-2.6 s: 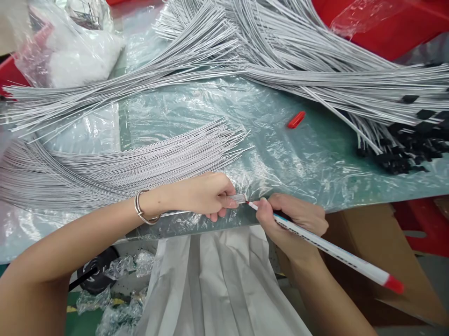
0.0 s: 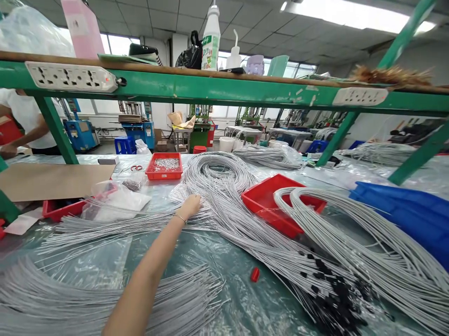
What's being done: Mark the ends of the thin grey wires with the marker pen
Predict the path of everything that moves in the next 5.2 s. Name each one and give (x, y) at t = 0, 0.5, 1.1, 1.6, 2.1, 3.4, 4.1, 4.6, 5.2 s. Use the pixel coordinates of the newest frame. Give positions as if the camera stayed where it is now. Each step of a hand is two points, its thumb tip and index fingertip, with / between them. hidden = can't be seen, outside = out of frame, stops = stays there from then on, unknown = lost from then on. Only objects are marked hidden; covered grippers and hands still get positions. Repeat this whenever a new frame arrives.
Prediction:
small bunch of thin grey wires: hidden hidden hidden (154, 286) (172, 296) outside outside outside outside
left hand: (203, 205)/(202, 200) (151, 219)/(150, 212) (156, 223)/(155, 216) (162, 284)/(155, 289) (173, 301)/(166, 318) outside outside outside outside

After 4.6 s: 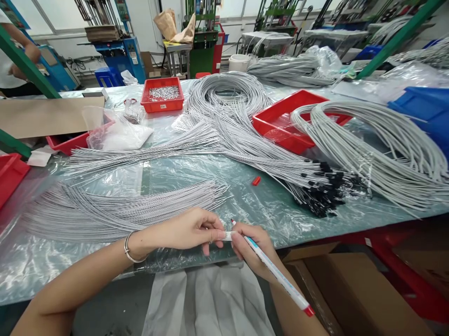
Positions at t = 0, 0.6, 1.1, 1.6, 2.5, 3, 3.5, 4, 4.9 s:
white marker pen with red end: (274, 269) (272, 268) (255, 278) (272, 263) (274, 280) (255, 285) (298, 259) (283, 255) (283, 258)
small bunch of thin grey wires: (203, 240) (202, 245) (207, 230) (209, 231) (210, 228) (211, 228) (208, 234) (206, 233) (204, 236)
left hand: (232, 236)/(224, 245) (231, 249)/(214, 260) (239, 227)/(227, 243) (240, 230)/(228, 245) (239, 228)/(225, 242) (245, 228)/(231, 243) (241, 234)/(224, 243) (240, 234)/(226, 242) (235, 235)/(224, 243)
right hand: (230, 234)/(237, 253) (229, 235)/(240, 256) (238, 232)/(243, 208) (240, 228)/(237, 217) (248, 227)/(243, 209) (241, 232)/(251, 212) (261, 225)/(257, 228) (247, 226)/(246, 240) (245, 228)/(247, 244)

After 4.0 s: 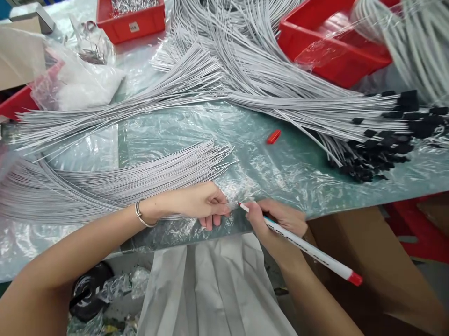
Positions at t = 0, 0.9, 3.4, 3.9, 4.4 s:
white marker pen with red end: (301, 244) (300, 247) hidden (265, 209) (293, 231)
small bunch of thin grey wires: (196, 214) (194, 216) (113, 108) hidden hidden
left hand: (241, 214)/(222, 222) (234, 214)/(219, 224) (134, 98)/(130, 89) (146, 158)/(139, 158) (139, 155)/(136, 165)

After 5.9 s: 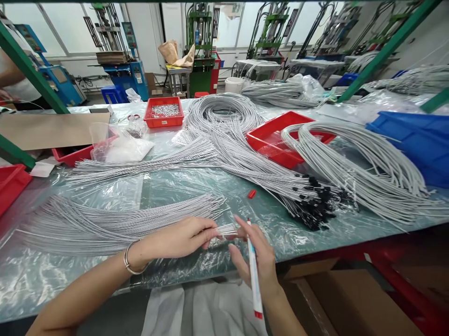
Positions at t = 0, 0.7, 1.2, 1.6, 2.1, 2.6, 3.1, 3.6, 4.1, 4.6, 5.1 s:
white marker pen with red end: (254, 271) (268, 270) (263, 272) (261, 270) (263, 266) (259, 276) (258, 273) (266, 270) (267, 269) (249, 272) (277, 270)
small bunch of thin grey wires: (210, 234) (208, 242) (204, 249) (203, 246) (203, 245) (207, 231) (205, 236) (208, 242) (209, 241) (207, 231) (204, 245)
left hand: (223, 231)/(210, 248) (227, 241)/(218, 255) (224, 248)/(214, 264) (225, 247)/(217, 260) (228, 243)/(219, 257) (229, 230)/(217, 242) (235, 234)/(225, 249) (230, 245)/(220, 252) (228, 241)/(219, 253) (228, 231)/(218, 241) (226, 247)/(216, 253)
right hand: (231, 243)/(231, 219) (232, 237)/(239, 259) (227, 241)/(236, 260) (227, 237)/(236, 256) (231, 235)/(230, 254) (239, 236)/(233, 213) (235, 233)/(229, 222) (232, 234)/(241, 254) (237, 231)/(239, 247) (235, 236)/(233, 215) (245, 242)/(244, 251)

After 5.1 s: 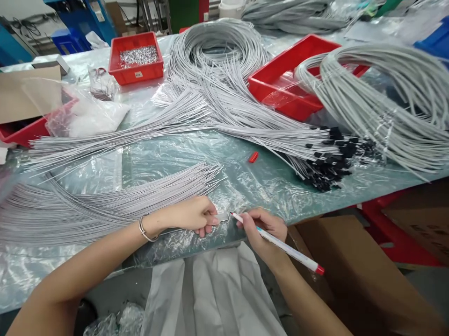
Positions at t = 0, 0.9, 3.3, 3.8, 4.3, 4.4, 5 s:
white marker pen with red end: (278, 243) (272, 245) hidden hidden (290, 212) (300, 216) (308, 225)
small bunch of thin grey wires: (195, 224) (192, 226) (145, 106) (162, 113) hidden hidden hidden
left hand: (220, 223)/(209, 230) (222, 223)/(210, 231) (173, 83)/(172, 84) (193, 93)/(190, 90) (157, 168)/(155, 172) (154, 182)/(150, 185) (136, 171)/(138, 183)

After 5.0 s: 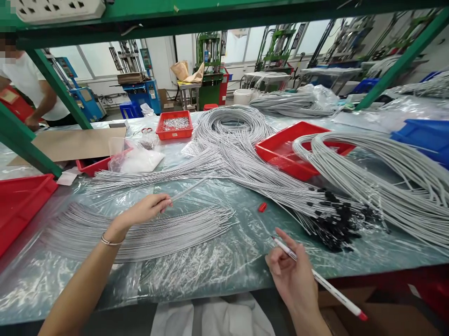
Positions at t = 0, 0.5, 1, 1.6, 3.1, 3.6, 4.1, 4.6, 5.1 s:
white marker pen with red end: (319, 278) (275, 282) (274, 308) (284, 303) (253, 310) (269, 315) (284, 308) (272, 320) (310, 296)
small bunch of thin grey wires: (173, 199) (219, 257) (224, 249) (217, 267) (218, 255) (218, 260) (218, 268) (220, 253) (212, 259)
left hand: (174, 203)/(171, 212) (215, 259)/(210, 272) (225, 250)/(215, 264) (235, 265)/(224, 281) (244, 258)/(232, 273) (248, 262)/(233, 278) (246, 272)/(231, 286) (247, 254)/(238, 272) (247, 261)/(230, 271)
right hand: (293, 241)/(275, 234) (240, 243)/(231, 251) (251, 261)/(255, 234) (241, 262)/(247, 286) (243, 262)/(252, 241) (245, 266)/(246, 242) (243, 261)/(252, 285) (247, 262)/(249, 238) (283, 257)/(270, 253)

